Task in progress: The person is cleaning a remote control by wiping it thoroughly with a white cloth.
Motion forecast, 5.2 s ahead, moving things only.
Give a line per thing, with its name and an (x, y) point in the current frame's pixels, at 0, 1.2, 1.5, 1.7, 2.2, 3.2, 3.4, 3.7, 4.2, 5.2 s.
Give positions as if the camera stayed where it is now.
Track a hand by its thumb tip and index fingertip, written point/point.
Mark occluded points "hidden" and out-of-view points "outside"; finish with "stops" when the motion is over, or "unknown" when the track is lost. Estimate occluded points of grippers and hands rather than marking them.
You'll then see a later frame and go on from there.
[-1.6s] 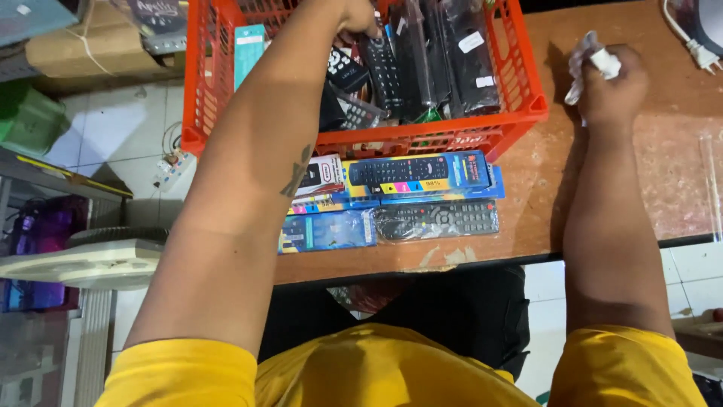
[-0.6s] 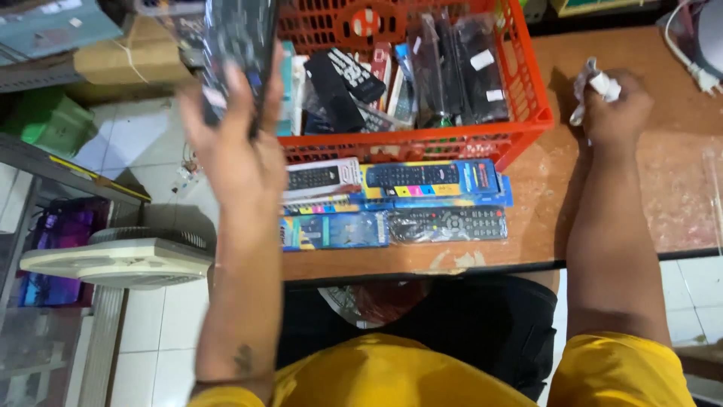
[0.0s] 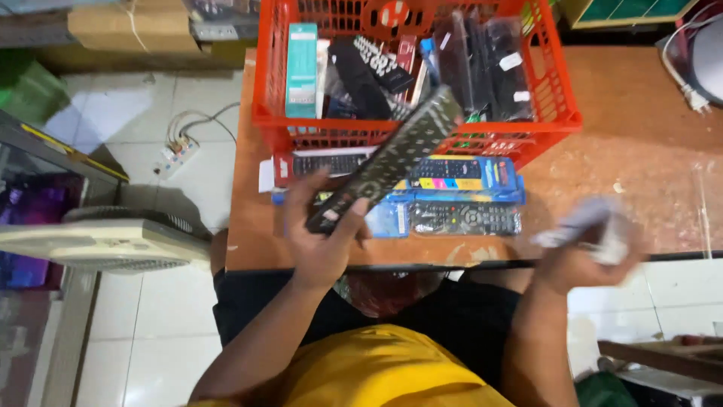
long black remote control in plastic wrap: (386, 162) (429, 170) (417, 183) (417, 183) (438, 173) (441, 169) (459, 164) (470, 171) (397, 223) (467, 104)
white cloth: (590, 230) (557, 176) (442, 167) (464, 158) (507, 149) (539, 175) (477, 171) (455, 181) (432, 236) (484, 184)
left hand: (360, 207)/(337, 179) (388, 184)/(393, 170) (394, 188)/(399, 177) (387, 190)/(394, 179) (384, 193)/(393, 179) (374, 189)/(381, 180) (397, 195)/(396, 172) (415, 216)/(407, 193) (354, 226)/(378, 160) (533, 95)/(491, 53)
right hand: (615, 212)/(623, 220) (539, 188)/(601, 193) (437, 208)/(450, 187) (460, 196)/(479, 180) (484, 170)/(511, 154) (565, 190)/(550, 149) (487, 199)/(493, 165) (443, 204)/(480, 167) (397, 252)/(411, 202) (463, 195)/(503, 164)

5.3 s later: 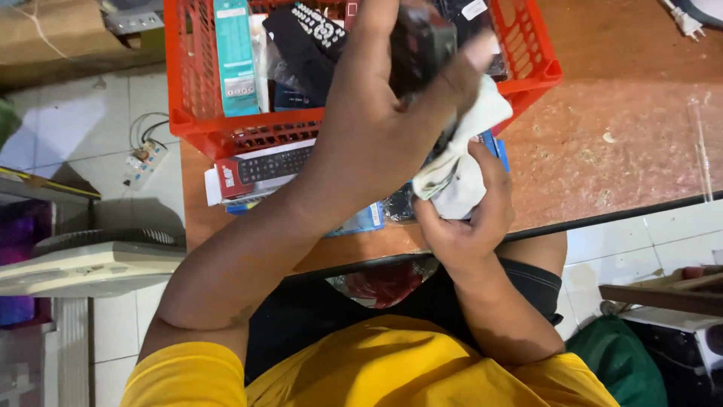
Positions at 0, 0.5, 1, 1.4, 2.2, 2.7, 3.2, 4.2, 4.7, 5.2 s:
long black remote control in plastic wrap: (427, 74) (407, 125) (400, 165) (384, 129) (395, 155) (420, 154) (440, 82) (381, 95) (440, 149) (436, 166)
white cloth: (461, 164) (436, 177) (442, 232) (420, 186) (435, 231) (443, 222) (469, 178) (494, 171) (446, 198) (469, 178)
left hand: (480, 56)/(438, 42) (445, 58)/(444, 67) (448, 103)/(460, 119) (394, 51)/(409, 76) (381, 87)/(413, 116) (417, 87)/(439, 120) (433, 58)/outside outside/(408, 21) (471, 77)/(505, 52) (475, 81)/(507, 95)
right hand: (427, 187)/(474, 147) (427, 169)/(445, 131) (419, 218)/(470, 153) (420, 210)/(445, 122) (407, 256)/(399, 223) (419, 242)/(424, 191) (434, 152)/(470, 133) (510, 166)/(500, 131) (436, 208)/(460, 196) (453, 187)/(473, 169)

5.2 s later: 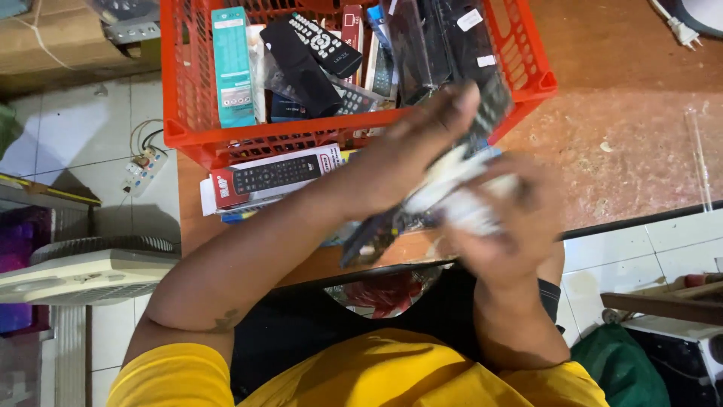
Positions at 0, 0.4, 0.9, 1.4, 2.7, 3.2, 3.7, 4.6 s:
long black remote control in plastic wrap: (429, 181) (429, 192) (437, 204) (432, 206) (436, 189) stops
white cloth: (463, 192) (475, 182) (509, 177) (516, 162) (518, 155) (512, 165) (516, 171) (477, 190)
left hand: (465, 100)/(500, 110) (471, 109)/(491, 107) (492, 130)/(504, 138) (482, 126)/(510, 116) (478, 110)/(500, 116) (484, 115)/(503, 135) (491, 132)/(513, 132) (480, 111)/(495, 130)
right hand: (447, 201)/(467, 183) (459, 185)/(480, 170) (481, 177)/(505, 166) (493, 167)/(519, 151) (496, 157)/(521, 137) (499, 156)/(523, 138) (498, 161)/(522, 144) (443, 195)/(461, 179)

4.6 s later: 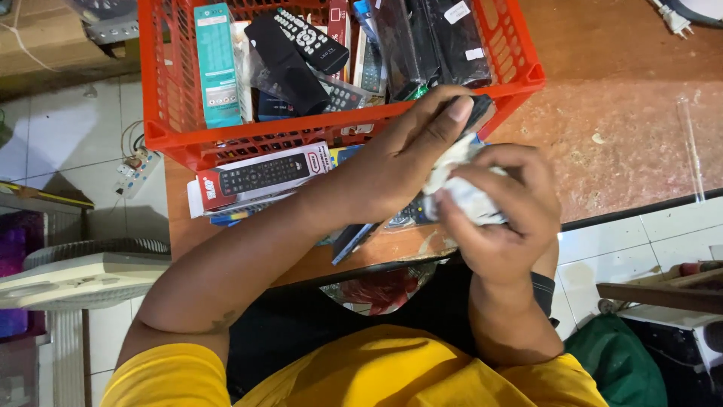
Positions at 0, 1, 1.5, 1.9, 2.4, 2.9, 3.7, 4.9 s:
long black remote control in plastic wrap: (418, 187) (401, 122) (373, 109) (358, 111) (349, 106) (365, 108) (365, 105) (386, 109)
white cloth: (463, 187) (375, 242) (367, 249) (394, 224) (391, 228) (398, 212) (403, 208) (429, 193)
left hand: (461, 107)/(479, 125) (385, 40)/(441, 45) (343, 20)/(396, 36) (323, 3)/(382, 43) outside/(373, 36) (315, 12)/(380, 38) (320, 32)/(372, 17) (345, 61)/(400, 29)
right hand: (429, 192)/(447, 175) (372, 254)/(370, 233) (361, 261)/(362, 236) (369, 239)/(376, 221) (374, 233)/(376, 214) (377, 224)/(384, 203) (387, 220)/(391, 194) (406, 197)/(421, 177)

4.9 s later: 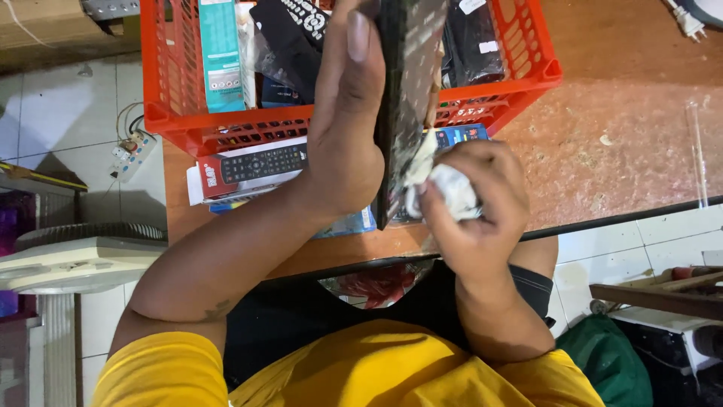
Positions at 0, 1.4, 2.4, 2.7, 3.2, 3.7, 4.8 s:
long black remote control in plastic wrap: (407, 96) (453, 120) (487, 123) (494, 135) (498, 159) (493, 152) (471, 130)
white cloth: (441, 187) (453, 212) (473, 214) (482, 227) (559, 177) (542, 190) (446, 237)
left hand: (369, 41)/(426, 10) (427, 107)/(482, 37) (493, 132)/(524, 78) (508, 147)/(528, 100) (510, 178)/(534, 115) (512, 159)/(530, 126) (496, 130)/(526, 68)
right hand: (416, 190)/(433, 171) (437, 197)/(453, 181) (469, 184)/(468, 174) (482, 195)/(479, 188) (538, 163)/(549, 157) (520, 171)/(526, 161) (445, 217)/(460, 188)

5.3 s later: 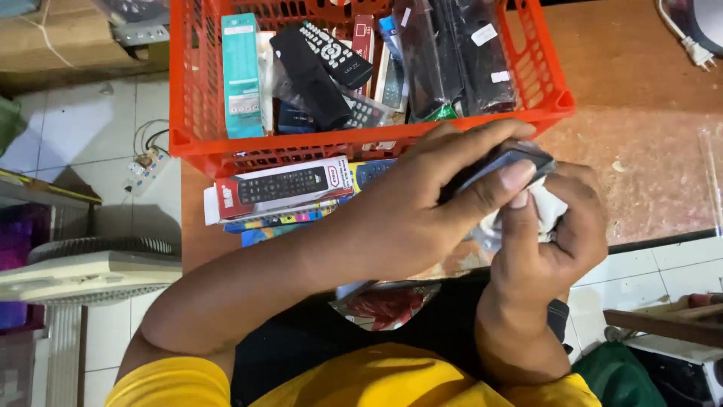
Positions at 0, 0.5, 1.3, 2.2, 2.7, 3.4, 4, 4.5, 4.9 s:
long black remote control in plastic wrap: (480, 179) (436, 190) (428, 183) (430, 183) (430, 181) (436, 200) (428, 194) (428, 198) (432, 204)
white cloth: (531, 215) (415, 248) (382, 255) (461, 197) (407, 245) (487, 200) (412, 240) (512, 177) (519, 181)
left hand: (518, 170)/(537, 126) (491, 119)/(517, 92) (486, 112)/(510, 92) (486, 107)/(513, 88) (485, 100)/(506, 76) (498, 124)/(515, 99) (492, 125)/(511, 106) (491, 133)/(506, 105) (495, 136)/(503, 111)
right hand: (509, 194)/(512, 189) (408, 240)/(428, 229) (374, 260)/(391, 244) (441, 193)/(450, 191) (396, 244)/(402, 237) (475, 186)/(489, 184) (406, 230)/(429, 215) (491, 170)/(503, 164) (505, 171)/(518, 167)

